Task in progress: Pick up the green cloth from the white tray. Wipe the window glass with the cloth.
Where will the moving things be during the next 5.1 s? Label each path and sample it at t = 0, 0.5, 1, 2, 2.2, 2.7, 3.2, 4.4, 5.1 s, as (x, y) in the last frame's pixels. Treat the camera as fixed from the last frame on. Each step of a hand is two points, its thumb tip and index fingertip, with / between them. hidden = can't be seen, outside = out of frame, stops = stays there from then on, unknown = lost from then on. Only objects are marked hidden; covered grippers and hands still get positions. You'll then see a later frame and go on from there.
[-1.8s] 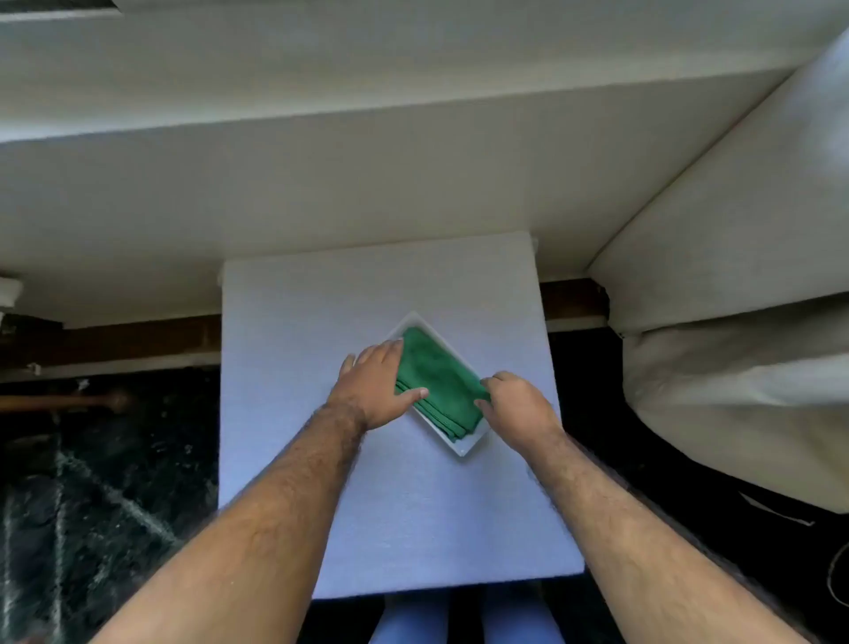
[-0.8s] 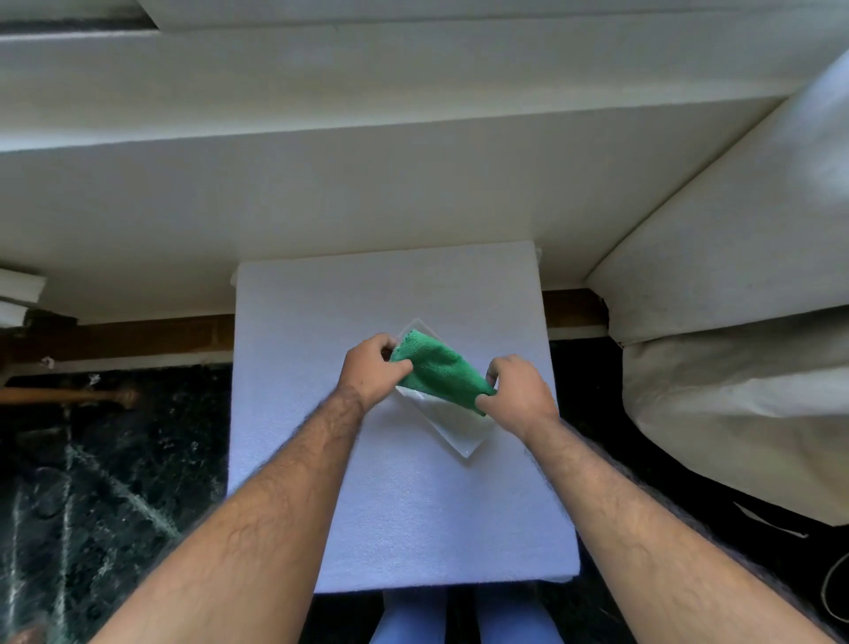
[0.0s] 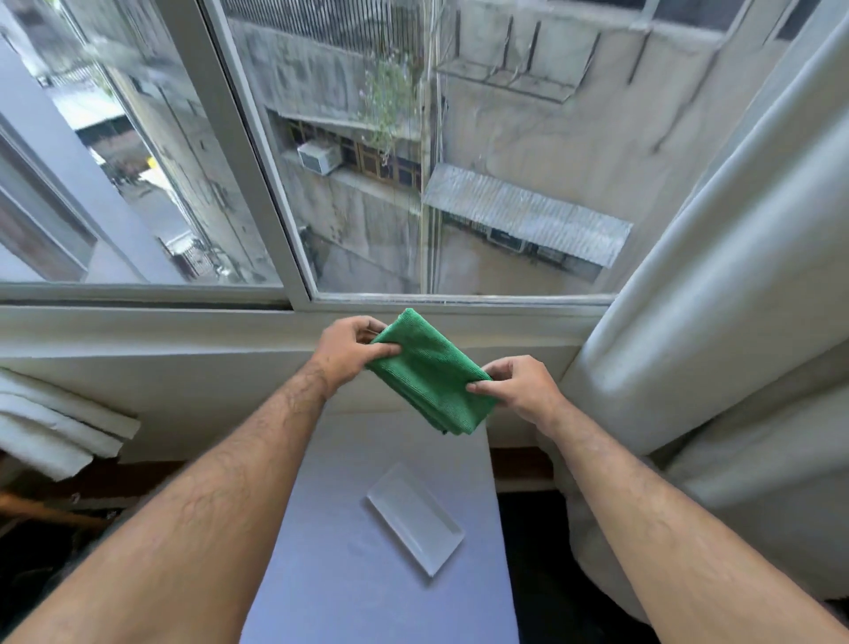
folded green cloth: (431, 372) (443, 174) outside outside outside outside outside outside outside
left hand: (398, 355)/(392, 341) (381, 130)/(377, 124) outside outside outside outside outside outside unknown
right hand: (467, 391)/(469, 383) (494, 210)/(505, 201) outside outside outside outside outside outside outside

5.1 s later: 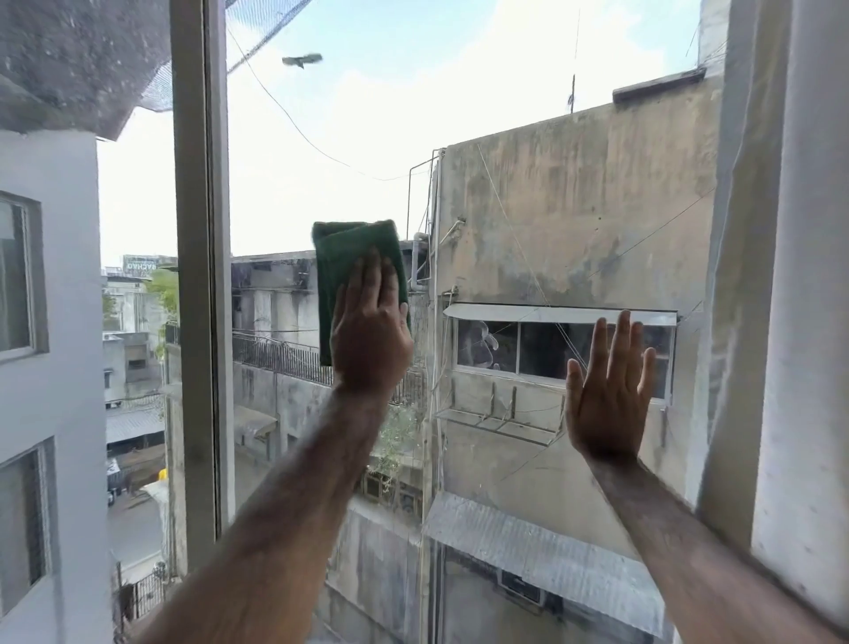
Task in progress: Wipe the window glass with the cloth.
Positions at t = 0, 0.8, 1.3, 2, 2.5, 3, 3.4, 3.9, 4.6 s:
folded green cloth: (361, 292) (416, 425) (455, 301) (443, 312) (512, 311) (473, 419) (482, 294) (338, 308) (395, 285)
left hand: (402, 307)/(387, 261) (434, 463)/(441, 409) (491, 317)/(473, 273) (479, 330)/(464, 285) (536, 346)/(544, 293) (481, 459)/(510, 406) (514, 324)/(506, 273) (370, 315)/(354, 271) (430, 314)/(426, 270)

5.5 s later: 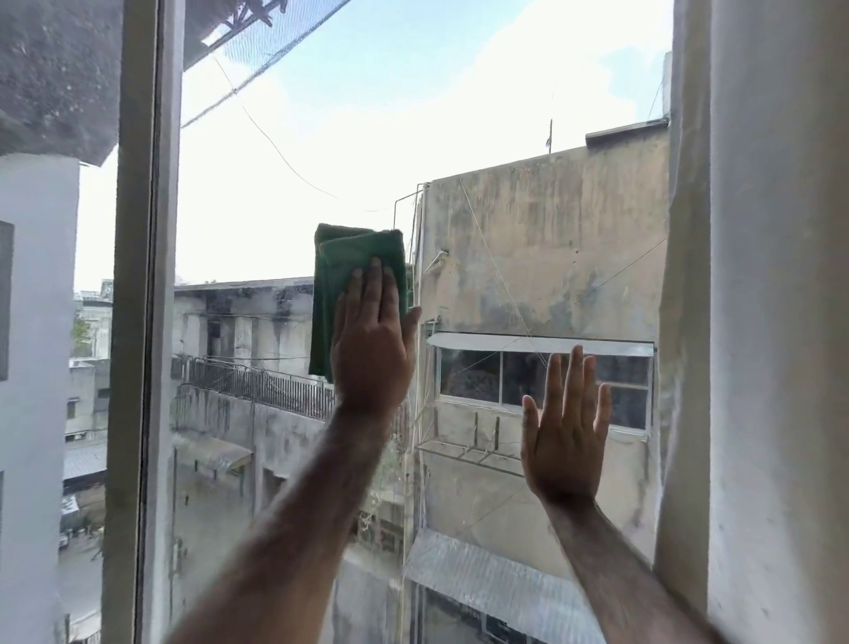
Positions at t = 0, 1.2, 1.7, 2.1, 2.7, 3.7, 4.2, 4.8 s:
folded green cloth: (359, 304) (465, 306) (349, 313) (382, 469) (433, 339) (350, 395) (349, 446) (345, 460)
left hand: (413, 302)/(378, 270) (513, 346)/(488, 289) (410, 340)/(372, 289) (429, 539)/(414, 460) (502, 389)/(463, 322) (417, 448)/(376, 380) (348, 401)/(366, 355) (354, 414)/(340, 387)
right hand: (537, 395)/(570, 356) (536, 394)/(569, 354) (536, 396)/(568, 355) (537, 395)/(570, 354) (537, 393)/(570, 354) (538, 394)/(570, 355) (537, 395)/(569, 356) (432, 461)/(456, 407)

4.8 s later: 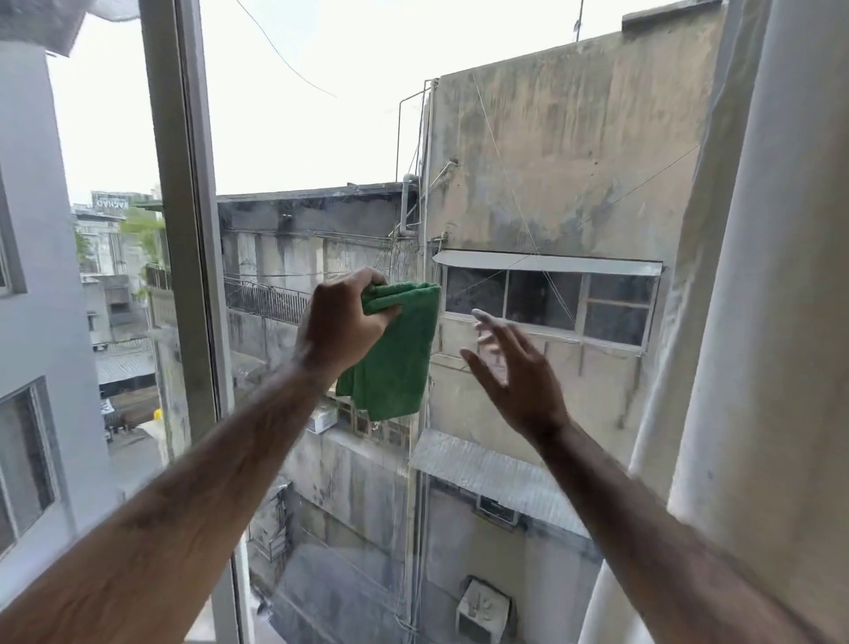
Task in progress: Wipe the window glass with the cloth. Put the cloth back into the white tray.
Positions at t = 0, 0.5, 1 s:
folded green cloth: (390, 349) (374, 516) outside
left hand: (397, 311)/(383, 288) (325, 489)/(313, 489) outside
right hand: (466, 350)/(485, 307) (410, 519)/(416, 516) outside

